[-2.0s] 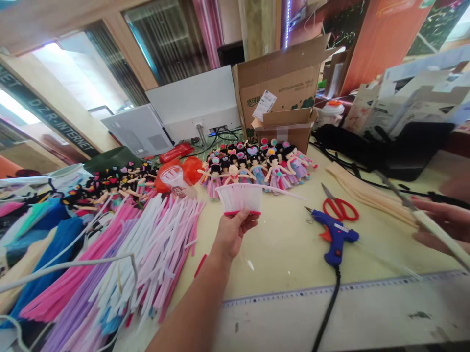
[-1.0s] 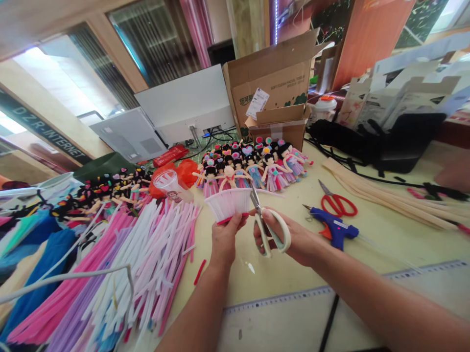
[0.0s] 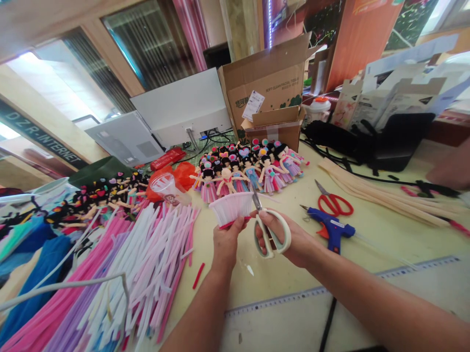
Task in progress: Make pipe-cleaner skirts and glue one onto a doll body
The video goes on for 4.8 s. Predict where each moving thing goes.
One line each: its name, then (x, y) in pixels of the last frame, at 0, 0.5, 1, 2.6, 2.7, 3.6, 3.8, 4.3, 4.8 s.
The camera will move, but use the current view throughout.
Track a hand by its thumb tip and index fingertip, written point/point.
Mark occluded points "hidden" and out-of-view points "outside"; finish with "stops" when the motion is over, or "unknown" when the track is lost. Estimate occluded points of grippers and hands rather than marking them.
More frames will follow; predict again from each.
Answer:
white and pink pipe-cleaner skirt: (232, 208) (234, 209) (234, 210) (234, 209) (237, 210) (236, 204) (253, 221) (262, 226) (262, 229)
large scissors with pale green handles: (267, 226) (269, 227) (269, 226) hidden (386, 225) stops
left hand: (244, 216)/(243, 216) (246, 217)/(246, 218) (245, 217)/(245, 217) (243, 217)/(243, 218) (246, 217)/(247, 219) (238, 213)/(239, 217) (247, 221)/(247, 214) (249, 218)/(248, 225) (248, 217)/(249, 225)

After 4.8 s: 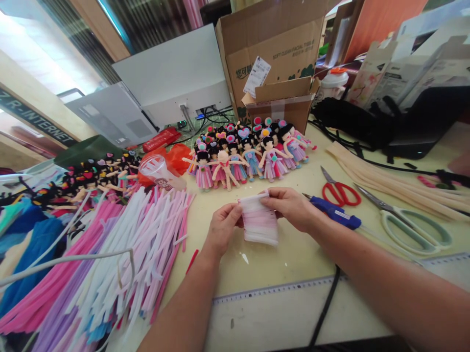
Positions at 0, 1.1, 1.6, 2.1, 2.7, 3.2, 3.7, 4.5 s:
white and pink pipe-cleaner skirt: (259, 219) (266, 183) (242, 202) (250, 210) (253, 216) (252, 217) (250, 214) (256, 219)
bald beige doll body: (224, 166) (225, 167) (238, 187) (245, 194) (250, 197) (251, 197) (247, 194) (246, 196)
left hand: (244, 207)/(245, 214) (222, 170)/(223, 175) (240, 193)/(238, 189) (243, 201)/(243, 192) (248, 204)/(247, 196) (246, 201)/(248, 196) (244, 199)/(243, 193) (247, 205)/(246, 197)
right hand: (257, 203)/(259, 205) (271, 183)/(264, 183) (252, 216)/(239, 202) (257, 204)/(251, 185) (261, 200)/(255, 202) (262, 202)/(261, 205) (255, 202)/(260, 197) (255, 201)/(256, 199)

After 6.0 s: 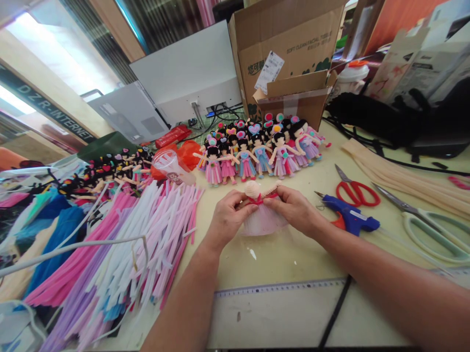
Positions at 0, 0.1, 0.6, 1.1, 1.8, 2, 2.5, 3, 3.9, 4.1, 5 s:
left hand: (257, 206)/(256, 202) (256, 204)/(256, 200) (255, 201)/(254, 211) (254, 203)/(256, 211) (259, 208)/(254, 207) (259, 207)/(253, 209) (261, 206)/(257, 204) (264, 213)/(260, 206) (254, 208)/(246, 206) (253, 207)/(247, 205) (252, 200)/(250, 203)

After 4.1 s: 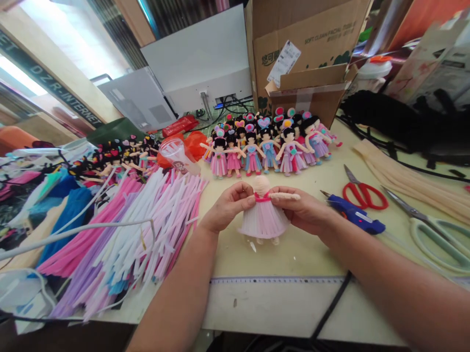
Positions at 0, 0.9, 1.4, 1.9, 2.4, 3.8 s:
white and pink pipe-cleaner skirt: (264, 219) (262, 211) (269, 203) (268, 209) (262, 196) (272, 203)
bald beige doll body: (261, 191) (265, 187) (265, 187) (260, 187) (250, 180) (264, 180)
left hand: (258, 200)/(251, 198) (256, 193)/(254, 196) (270, 199)/(268, 187) (269, 198)/(266, 199) (256, 187)/(256, 190) (269, 193)/(270, 188)
right hand: (268, 198)/(268, 200) (267, 196)/(271, 197) (266, 196)/(271, 194) (267, 196)/(266, 195) (275, 186)/(270, 184) (273, 191)/(276, 194)

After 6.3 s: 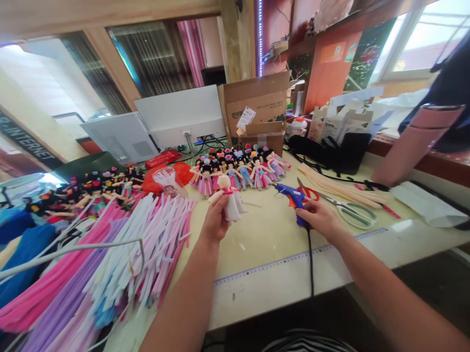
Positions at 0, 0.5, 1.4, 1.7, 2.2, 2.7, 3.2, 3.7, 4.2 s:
blue hot glue gun: (295, 198) (271, 179) (269, 195) (267, 198) (266, 202) (266, 205) (266, 210) stops
left hand: (229, 194)/(233, 193) (222, 193)/(230, 196) (230, 196)/(236, 197) (230, 198)/(237, 200) stops
right hand: (295, 209)/(299, 213) (267, 199)/(264, 194) (261, 201)/(258, 207) (260, 203)/(257, 207) (260, 206)/(262, 213) (260, 209)/(267, 214) stops

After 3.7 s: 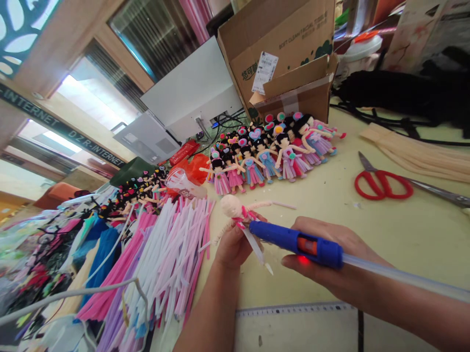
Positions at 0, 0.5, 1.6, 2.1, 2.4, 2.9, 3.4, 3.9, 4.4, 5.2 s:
white and pink pipe-cleaner skirt: (252, 238) (252, 237) (251, 234) (251, 234) (251, 233) (251, 233) (252, 236) (251, 233) (251, 233) (245, 219)
bald beige doll body: (234, 212) (234, 212) (233, 212) (233, 211) (233, 211) (233, 211) (235, 211) (233, 211) (233, 211) (224, 203)
blue hot glue gun: (299, 242) (300, 242) (302, 239) (302, 236) (301, 234) (303, 235) (298, 239) (301, 234) (300, 228) (332, 194)
left hand: (243, 224)/(253, 219) (243, 224)/(253, 219) (242, 224)/(254, 218) (242, 221)/(252, 218) (242, 222)/(253, 217) (243, 220)/(253, 216) (243, 222)/(255, 219) (243, 218)/(254, 215) (243, 220)/(253, 216) (232, 212)/(245, 199)
right hand: (285, 253)/(304, 259) (285, 250)/(307, 258) (286, 246)/(309, 254) (286, 244)/(312, 254) (286, 243)/(313, 253) (287, 244)/(311, 255) (285, 248)/(309, 258) (286, 243)/(311, 253) (287, 238)/(300, 247) (318, 203)/(327, 216)

